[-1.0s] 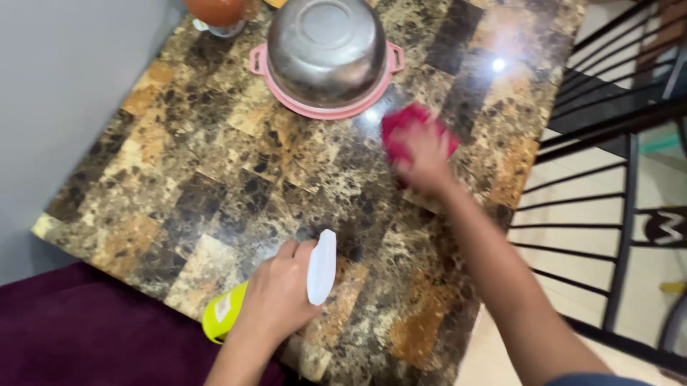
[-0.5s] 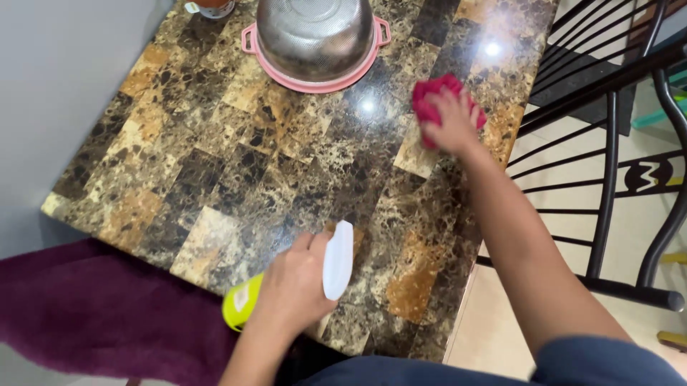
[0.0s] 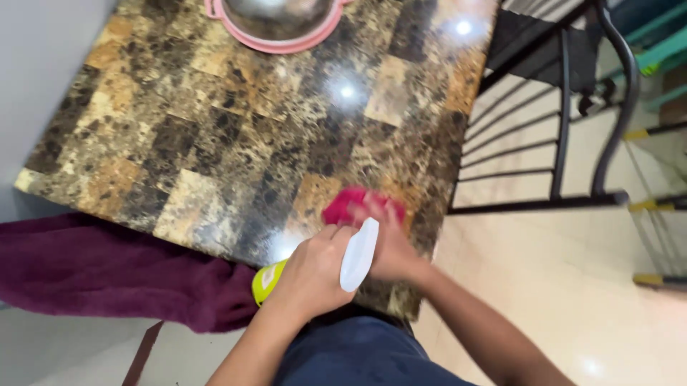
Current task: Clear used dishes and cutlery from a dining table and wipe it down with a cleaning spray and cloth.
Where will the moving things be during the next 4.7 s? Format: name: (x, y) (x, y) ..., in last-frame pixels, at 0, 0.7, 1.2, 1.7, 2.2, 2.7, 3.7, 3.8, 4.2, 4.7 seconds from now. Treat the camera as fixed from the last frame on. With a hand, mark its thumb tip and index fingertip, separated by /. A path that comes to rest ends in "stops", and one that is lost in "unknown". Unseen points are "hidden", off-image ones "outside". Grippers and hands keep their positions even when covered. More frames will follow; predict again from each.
yellow spray bottle with white nozzle: (354, 261) outside outside outside (630, 312) outside outside outside outside outside
crimson cleaning cloth: (361, 209) (439, 147) (411, 285) (461, 332) (637, 354) outside outside outside outside outside
left hand: (356, 268)/(359, 238) outside/(313, 370) outside outside/(453, 379) (639, 323)/(650, 300) outside outside outside outside outside
right hand: (352, 260)/(342, 221) (417, 165)/(428, 137) (389, 311)/(411, 280) (458, 355)/(460, 329) (656, 350)/(638, 333) outside outside outside outside outside

